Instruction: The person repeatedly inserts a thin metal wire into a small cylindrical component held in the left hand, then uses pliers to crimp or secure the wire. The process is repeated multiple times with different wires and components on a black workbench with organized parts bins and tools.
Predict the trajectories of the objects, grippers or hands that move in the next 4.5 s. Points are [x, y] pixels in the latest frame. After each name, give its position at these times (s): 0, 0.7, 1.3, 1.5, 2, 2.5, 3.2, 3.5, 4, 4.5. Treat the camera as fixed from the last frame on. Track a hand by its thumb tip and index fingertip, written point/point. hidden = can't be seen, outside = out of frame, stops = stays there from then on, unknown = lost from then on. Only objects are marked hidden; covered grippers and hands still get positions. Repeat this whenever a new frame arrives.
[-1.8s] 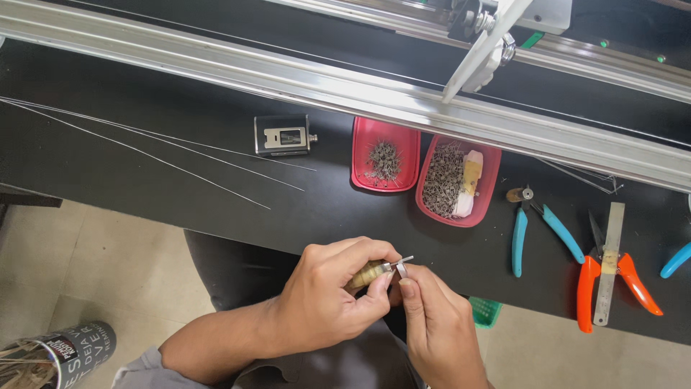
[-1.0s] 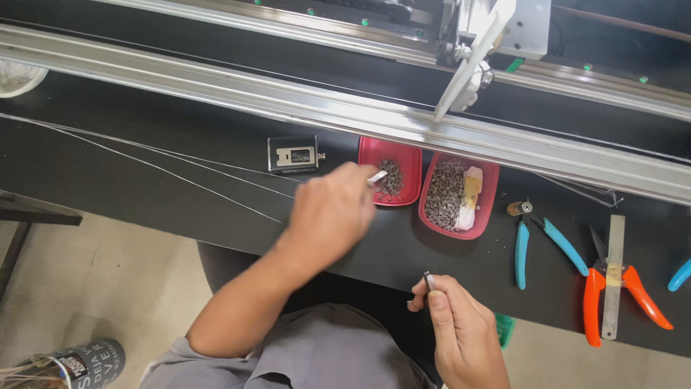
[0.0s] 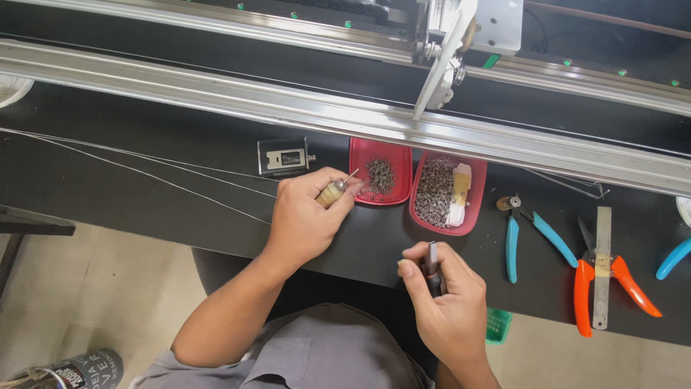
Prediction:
metal rod tool with yellowish taped handle: [333, 192] [365, 270] [365, 286] [360, 275] [356, 275] [353, 274] [354, 277] [358, 278] [361, 275] [365, 186]
dark-handled flat-nose pliers: [433, 269] [455, 264] [449, 279] [434, 276] [399, 277] [404, 283] [391, 279] [390, 280] [398, 275] [433, 284]
left hand: [357, 189]/[356, 196] [398, 271]/[402, 261] [387, 289]/[402, 276] [383, 279]/[398, 269] [374, 274]/[388, 262] [371, 273]/[383, 256] [371, 275]/[384, 263] [372, 282]/[382, 266] [376, 276]/[386, 259] [367, 201]/[381, 178]
right hand: [404, 265]/[406, 267] [423, 261]/[420, 257] [407, 277]/[411, 268] [402, 292]/[419, 240] [403, 286]/[391, 266] [404, 290]/[387, 279] [396, 289]/[383, 277] [397, 290]/[386, 290] [405, 286]/[390, 281] [440, 288]/[417, 289]

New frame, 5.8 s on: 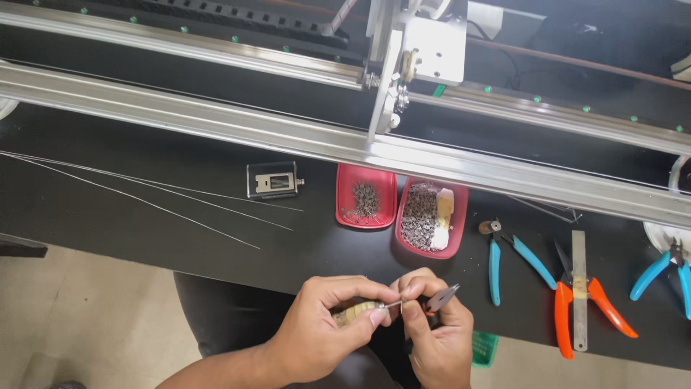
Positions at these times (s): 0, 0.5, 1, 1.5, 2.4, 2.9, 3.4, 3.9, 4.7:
metal rod tool with yellowish taped handle: [356, 313] [345, 299] [354, 300] [350, 303] [347, 305] [374, 239] [343, 202] [320, 212] [347, 304]
dark-handled flat-nose pliers: [436, 301] [401, 303] [386, 301] [379, 304] [387, 301] [411, 300] [405, 303] [412, 302] [433, 301]
left hand: [382, 313]/[400, 298] [362, 299]/[376, 278] [358, 298]/[372, 282] [360, 302]/[368, 283] [361, 310]/[375, 294] [376, 244]/[398, 221] [344, 206]/[337, 211] [341, 207]/[342, 214] [375, 305]/[395, 287]
right hand: [412, 299]/[408, 297] [394, 315]/[388, 285] [391, 313]/[379, 297] [383, 314]/[373, 298] [392, 310]/[378, 308] [422, 304]/[400, 308] [411, 306]/[392, 313] [391, 302]/[391, 308] [403, 290]/[402, 287]

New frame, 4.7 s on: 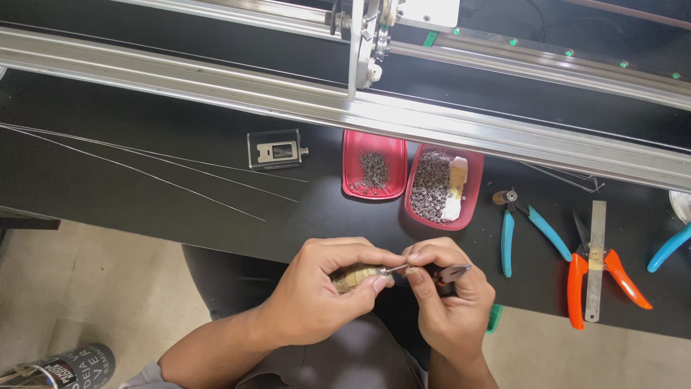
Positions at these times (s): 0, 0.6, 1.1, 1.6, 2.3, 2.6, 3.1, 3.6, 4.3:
metal rod tool with yellowish taped handle: [356, 278] [355, 272] [375, 270] [358, 275] [356, 273] [362, 263] [354, 160] [346, 200] [359, 276]
dark-handled flat-nose pliers: [446, 276] [403, 273] [397, 272] [389, 273] [397, 272] [404, 266] [421, 272] [446, 275] [461, 279]
left hand: [385, 279]/[405, 262] [373, 272]/[388, 250] [374, 270]/[386, 256] [371, 271]/[379, 254] [369, 277]/[383, 259] [376, 267]/[391, 254] [361, 165]/[360, 153] [376, 202]/[373, 210] [397, 290]/[399, 260]
right hand: [415, 264]/[413, 261] [406, 284]/[393, 266] [403, 283]/[386, 273] [394, 282]/[379, 268] [401, 279]/[387, 281] [411, 275]/[397, 279] [428, 276]/[409, 283] [410, 270]/[408, 271] [430, 275]/[424, 271]

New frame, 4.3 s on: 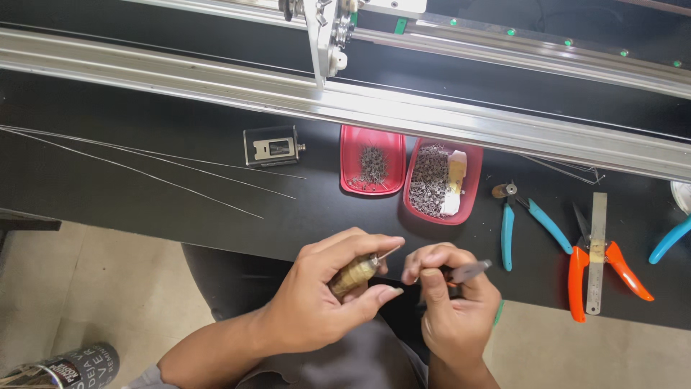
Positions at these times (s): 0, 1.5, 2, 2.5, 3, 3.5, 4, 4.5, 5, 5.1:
metal rod tool with yellowish taped handle: [355, 273] [347, 269] [352, 271] [355, 274] [357, 271] [374, 237] [357, 154] [357, 223] [394, 310] [420, 352]
dark-handled flat-nose pliers: [459, 274] [393, 271] [391, 272] [394, 274] [397, 268] [449, 282] [440, 293] [465, 281] [497, 270] [526, 253]
left hand: [394, 286]/[396, 257] [367, 266]/[380, 254] [370, 269]/[380, 257] [373, 274]/[385, 255] [373, 275]/[385, 256] [392, 240]/[404, 228] [354, 159]/[344, 166] [374, 215]/[382, 210] [416, 315]/[419, 297] [440, 363]/[447, 347]
right hand: [427, 272]/[422, 267] [397, 280]/[385, 260] [397, 283]/[382, 274] [400, 283]/[386, 277] [405, 275]/[395, 297] [432, 290]/[421, 271] [428, 299]/[407, 264] [426, 272]/[422, 254] [457, 249]/[450, 254] [485, 234]/[480, 239]

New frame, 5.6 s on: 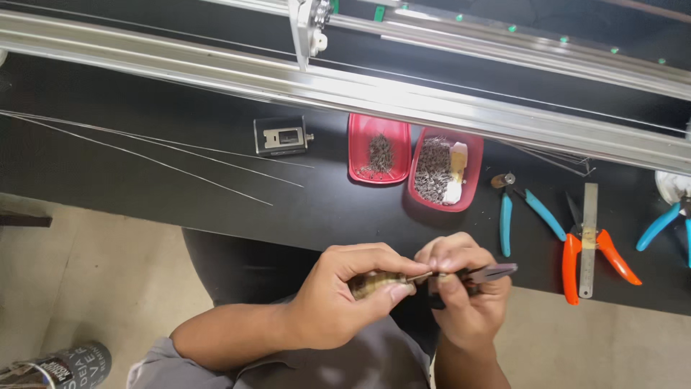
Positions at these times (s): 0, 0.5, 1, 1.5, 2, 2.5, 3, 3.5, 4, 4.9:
metal rod tool with yellowish taped handle: [376, 284] [347, 275] [320, 274] [350, 253] [319, 246] [322, 246] [330, 251] [328, 252] [361, 201] [357, 159]
dark-handled flat-nose pliers: [479, 274] [428, 257] [367, 271] [370, 258] [367, 249] [360, 246] [364, 248] [366, 247] [421, 254] [436, 260]
left hand: [408, 290]/[426, 274] [373, 277]/[390, 266] [338, 269]/[349, 250] [349, 263]/[360, 245] [338, 239]/[351, 229] [339, 238]/[350, 231] [346, 247]/[356, 234] [344, 251]/[357, 238] [370, 205]/[385, 187] [370, 166]/[374, 163]
right hand: [448, 275]/[446, 268] [400, 278]/[413, 251] [371, 276]/[361, 259] [376, 269]/[361, 267] [374, 249]/[357, 247] [367, 251]/[354, 235] [370, 257]/[358, 250] [374, 253]/[360, 263] [405, 272]/[397, 251] [420, 270]/[410, 249]

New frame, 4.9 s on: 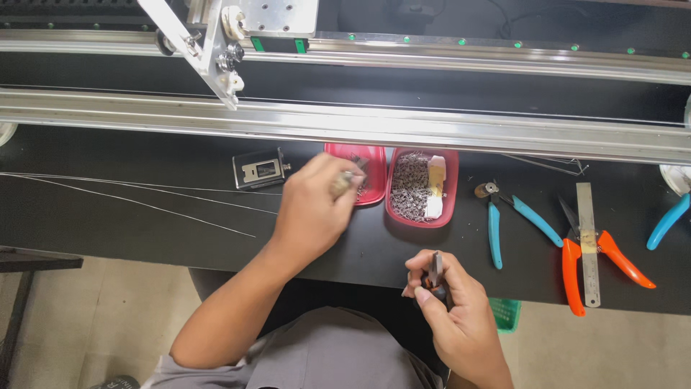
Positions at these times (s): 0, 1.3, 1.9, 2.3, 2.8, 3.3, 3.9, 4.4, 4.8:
metal rod tool with yellowish taped handle: [342, 184] [333, 302] [323, 298] [320, 295] [325, 299] [324, 288] [327, 288] [335, 287] [338, 287]
dark-handled flat-nose pliers: [434, 278] [412, 278] [367, 286] [369, 293] [366, 292] [363, 282] [367, 279] [374, 285] [372, 285]
left hand: [356, 189]/[360, 185] [354, 298]/[366, 276] [337, 294]/[346, 272] [335, 290]/[344, 268] [336, 291]/[345, 268] [345, 283]/[356, 273] [342, 289]/[354, 271] [352, 287]/[363, 270] [351, 289]/[364, 276]
right hand: [419, 289]/[406, 269] [375, 288]/[382, 266] [373, 297]/[360, 281] [372, 302]/[357, 286] [371, 303]/[357, 286] [367, 289]/[356, 288] [374, 288]/[362, 294] [381, 293]/[367, 299] [379, 294]/[372, 306]

